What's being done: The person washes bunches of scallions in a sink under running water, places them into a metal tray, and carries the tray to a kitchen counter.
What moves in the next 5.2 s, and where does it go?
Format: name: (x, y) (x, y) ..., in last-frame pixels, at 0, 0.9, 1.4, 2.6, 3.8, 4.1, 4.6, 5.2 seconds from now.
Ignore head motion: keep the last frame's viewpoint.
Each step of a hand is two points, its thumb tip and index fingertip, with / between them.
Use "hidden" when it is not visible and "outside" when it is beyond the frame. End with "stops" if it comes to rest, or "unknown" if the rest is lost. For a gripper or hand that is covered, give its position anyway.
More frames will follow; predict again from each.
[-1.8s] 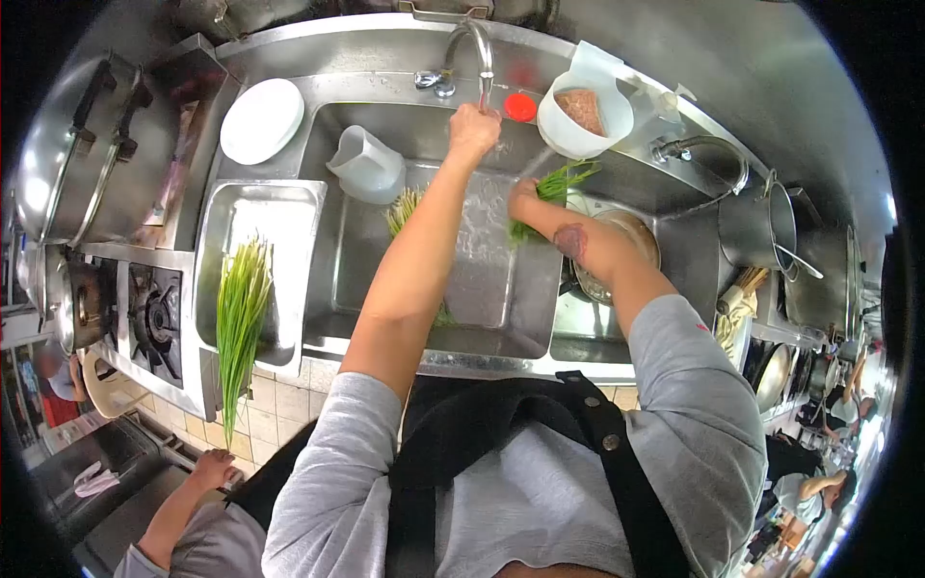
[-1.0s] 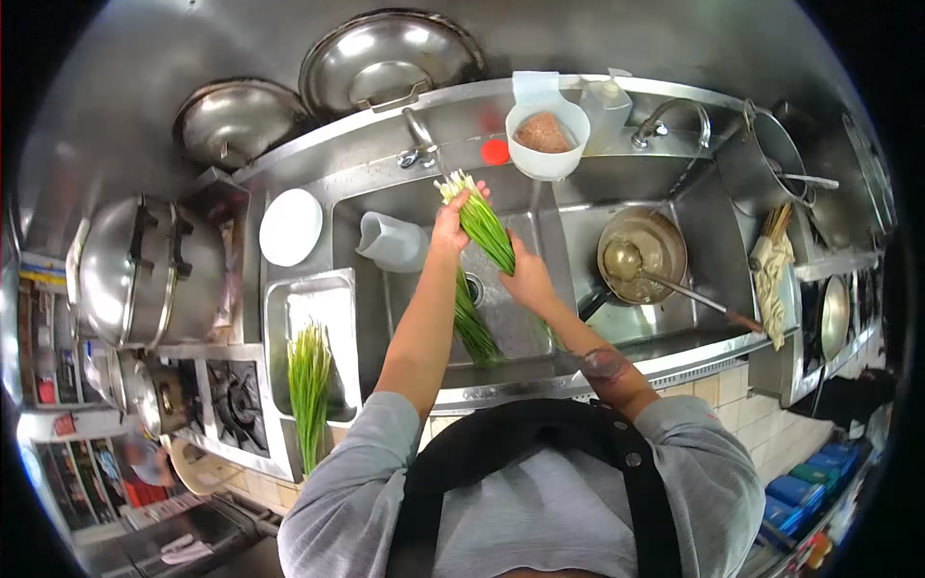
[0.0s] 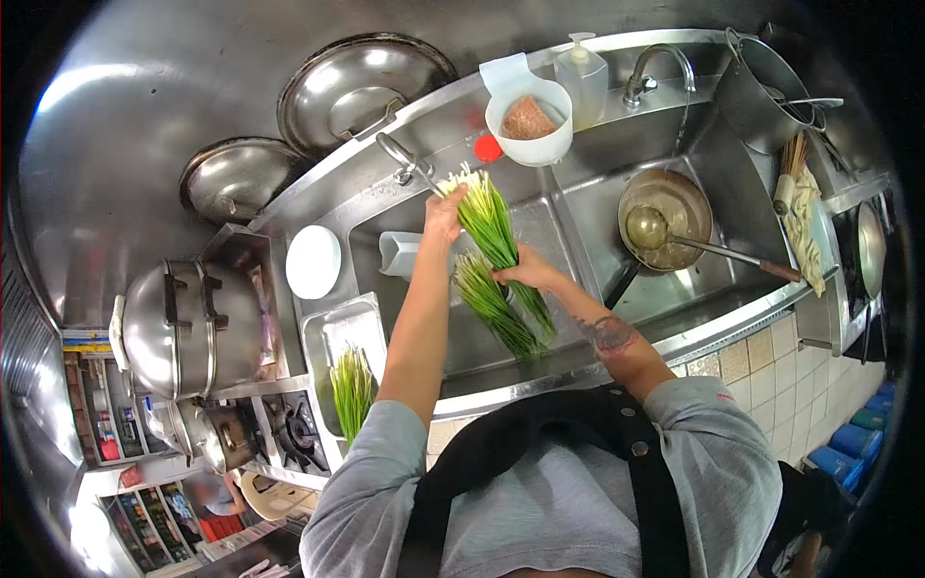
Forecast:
large bunch of scallions: (494, 238) (484, 231) (480, 236) (475, 239) (453, 222) stops
left hand: (463, 183)/(465, 182) (447, 205)/(474, 206) (456, 214)/(455, 203) (458, 203)/(455, 196) (442, 202)/(437, 188) (442, 193)/(436, 178) (432, 181)/(430, 175) (446, 206)/(440, 193)
right hand: (495, 276)/(493, 260) (493, 265)/(489, 242) (490, 234)/(492, 241) (498, 237)/(491, 226) (471, 215)/(473, 212) (459, 218)/(464, 215) (451, 218)/(446, 209) (474, 217)/(466, 214)

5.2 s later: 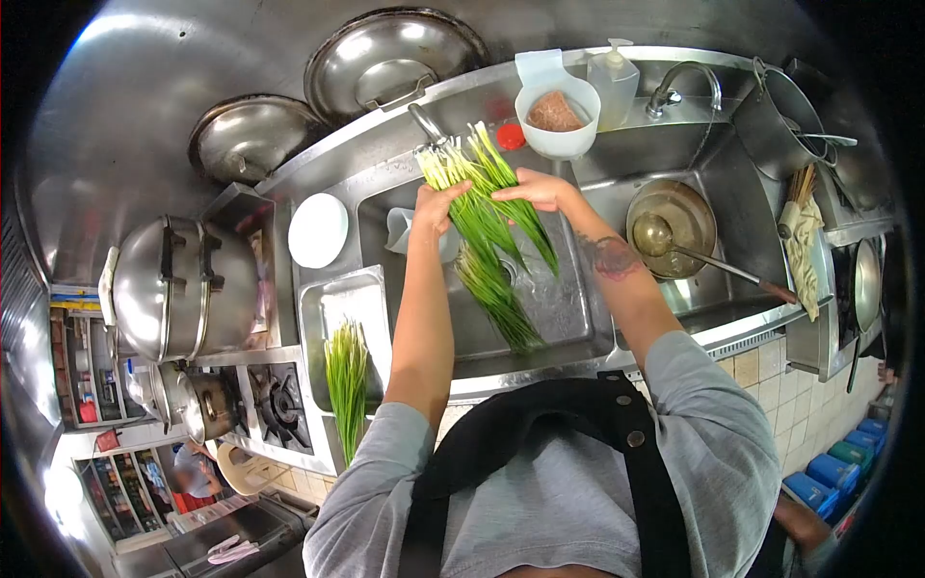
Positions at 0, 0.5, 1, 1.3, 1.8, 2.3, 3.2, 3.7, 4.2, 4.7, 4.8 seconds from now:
large bunch of scallions: (481, 202) (474, 197) (489, 188) (494, 195) (489, 197) (498, 195) (489, 191) (493, 175) (482, 172) (476, 179) (481, 196)
left hand: (469, 184)/(463, 172) (463, 184)/(460, 169) (467, 166)/(466, 152) (475, 164)/(467, 157) (466, 179)/(461, 168) (464, 182)/(466, 171) (470, 169)/(468, 166) (454, 163)/(457, 164) (439, 158)/(442, 154) (432, 152)/(439, 151) (436, 162)/(443, 159)
right hand: (497, 198)/(488, 195) (490, 199)/(481, 196) (488, 183)/(479, 172) (489, 192)/(478, 184) (487, 188)/(473, 184) (500, 195)/(486, 181) (485, 192)/(474, 179) (483, 185)/(478, 178) (470, 184)/(461, 170) (463, 181)/(453, 173) (468, 186)/(460, 182)

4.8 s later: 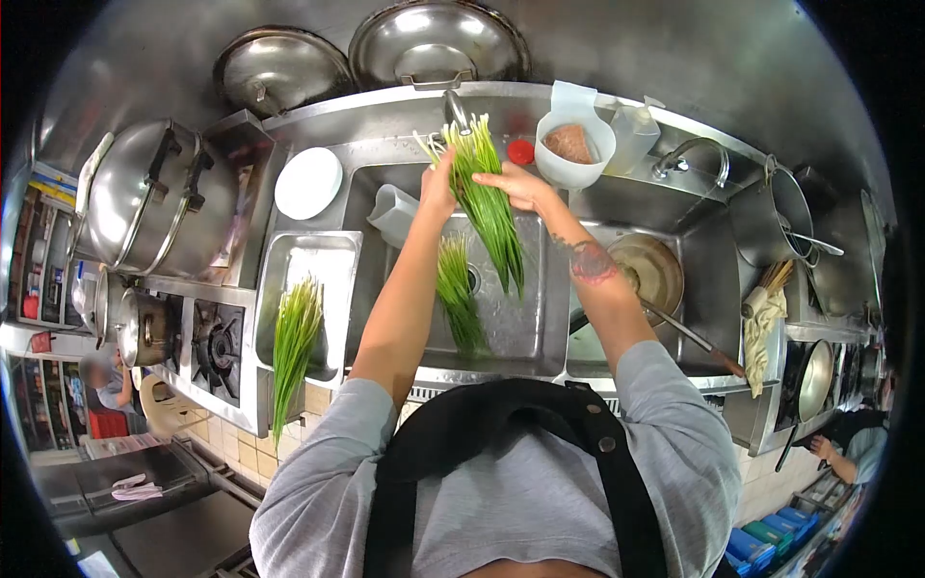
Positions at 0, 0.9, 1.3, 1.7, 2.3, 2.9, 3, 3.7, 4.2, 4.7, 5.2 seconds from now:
large bunch of scallions: (483, 195) (477, 190) (489, 188) (478, 199) (477, 197) (468, 196) (465, 198) (493, 195) (477, 194) (492, 206) (464, 185)
left hand: (453, 150)/(459, 151) (450, 172)/(452, 168) (469, 180)/(474, 165) (466, 173)/(466, 168) (466, 176)/(468, 170) (452, 174)/(454, 164) (456, 174)/(455, 164) (486, 165)/(485, 154) (484, 163)/(478, 154) (492, 184)/(493, 175) (465, 199)/(469, 188)
right hand: (476, 181)/(468, 176) (481, 180)/(475, 170) (490, 186)/(485, 172) (476, 173)/(467, 173) (478, 182)/(470, 171) (473, 176)/(464, 168) (465, 178)/(456, 170) (497, 184)/(480, 176) (481, 183)/(476, 152) (490, 241)/(492, 226) (468, 217)/(465, 202)

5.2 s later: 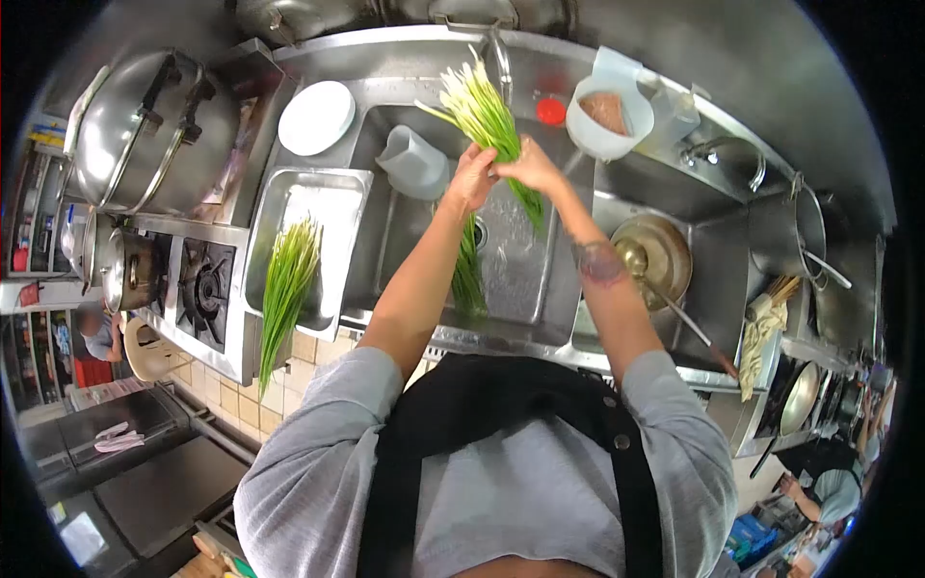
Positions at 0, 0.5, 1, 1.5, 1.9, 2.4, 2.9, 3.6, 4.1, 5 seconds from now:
large bunch of scallions: (494, 134) (489, 124) (407, 116) (380, 144) (291, 183) (232, 221) (295, 284) stops
bunch of scallions: (467, 267) (467, 267) (467, 267) (465, 193) (467, 205) (466, 191) (486, 151) (403, 109) (383, 117) (360, 150)
left hand: (494, 150)/(497, 139) (503, 117)/(501, 112) (432, 115)/(423, 110) (397, 134)/(390, 133) (264, 155)/(271, 157) (248, 234)/(245, 233) (362, 201)/(343, 191) (480, 176)/(487, 173) (470, 167)/(477, 166) (434, 223)/(430, 224)
right hand: (496, 168)/(493, 152) (503, 170)/(496, 148) (469, 233)/(494, 213) (440, 240)/(477, 219) (460, 233)/(477, 215) (481, 210)/(481, 209) (488, 201)/(488, 195) (492, 178)/(489, 176) (510, 172)/(494, 172) (480, 170)/(484, 170)

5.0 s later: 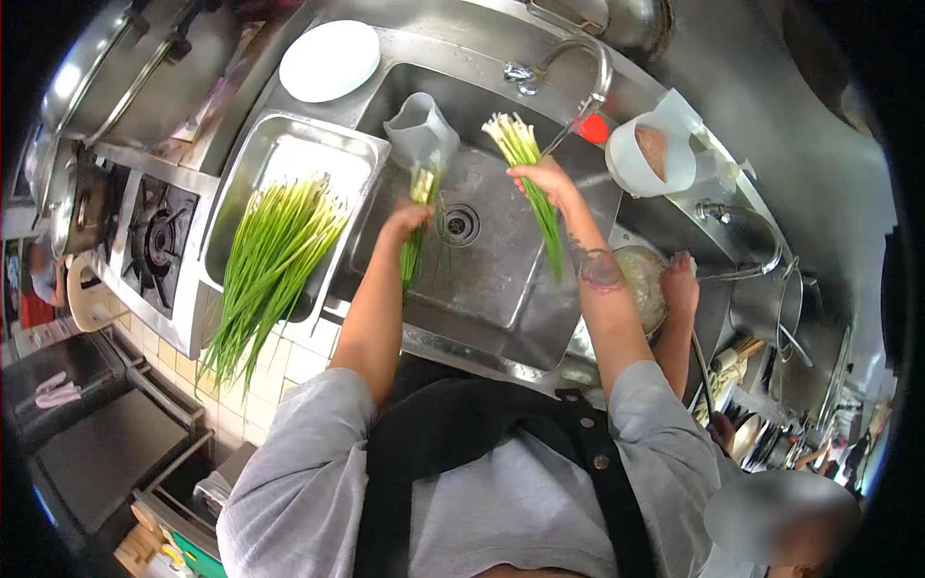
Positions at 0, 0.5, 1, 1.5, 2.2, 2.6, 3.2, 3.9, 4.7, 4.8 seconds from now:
bunch of scallions: (535, 185) (540, 180) (533, 153) (564, 207) (528, 184) (520, 171) (558, 197) (564, 191) (561, 196) (564, 186)
small bunch of scallions: (416, 220) (431, 232) stops
left hand: (435, 211)/(428, 210) (496, 161)/(506, 177) (489, 123)/(497, 144) (447, 164)/(449, 176) (452, 179)/(464, 185) (477, 173)/(483, 194) (567, 124)/(564, 125) (555, 110)/(568, 118) (548, 101)/(541, 123) (538, 113)/(523, 135)
right hand: (510, 172)/(513, 172) (517, 186)/(519, 182) (546, 174)/(525, 132) (563, 210)/(547, 203) (528, 190)/(522, 175) (524, 180)/(516, 158) (537, 216)/(539, 207) (553, 201)/(544, 186) (544, 204)/(544, 198) (544, 191)/(544, 186)

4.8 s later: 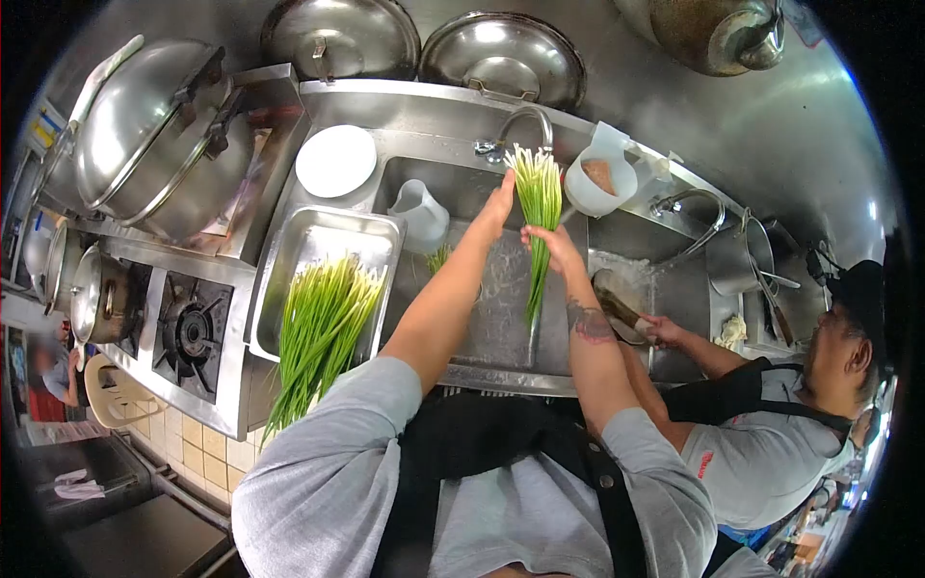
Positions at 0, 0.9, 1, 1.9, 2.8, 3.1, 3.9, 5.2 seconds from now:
bunch of scallions: (541, 220) (568, 250) (536, 241) (562, 257) (507, 237) (528, 259) (517, 223) (555, 260)
left hand: (508, 173)/(500, 194) (336, 473)/(324, 463) (334, 486)/(324, 479) (328, 488)/(316, 480) (323, 457)/(313, 444) (318, 471)/(309, 458) (278, 453)/(276, 445) (261, 448)/(262, 440)
right hand: (528, 229)/(526, 226) (550, 248)/(538, 242) (535, 245)/(526, 239) (545, 258)/(546, 253) (531, 246)/(519, 230) (542, 264)/(539, 259) (523, 233)/(525, 232) (544, 259)/(544, 253)

